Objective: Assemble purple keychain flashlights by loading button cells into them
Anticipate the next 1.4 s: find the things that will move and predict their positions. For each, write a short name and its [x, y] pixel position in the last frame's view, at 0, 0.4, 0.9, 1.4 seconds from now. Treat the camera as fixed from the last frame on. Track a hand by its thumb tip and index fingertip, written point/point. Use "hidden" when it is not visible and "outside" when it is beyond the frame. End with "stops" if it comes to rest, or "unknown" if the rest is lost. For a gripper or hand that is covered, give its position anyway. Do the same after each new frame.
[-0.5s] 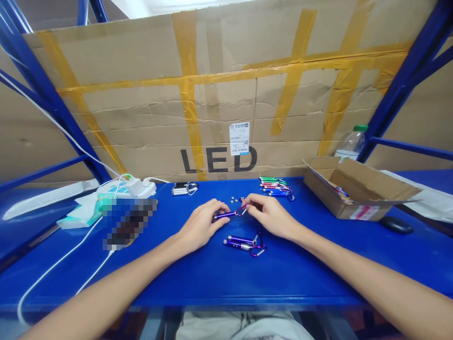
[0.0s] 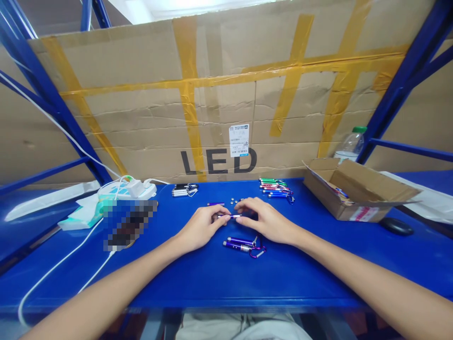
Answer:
purple keychain flashlight: [231, 217] [231, 218] [234, 220] [239, 234]
right hand: [237, 218]/[235, 213] [239, 218]/[236, 219] [244, 215]/[245, 220] [247, 206]/[241, 205]

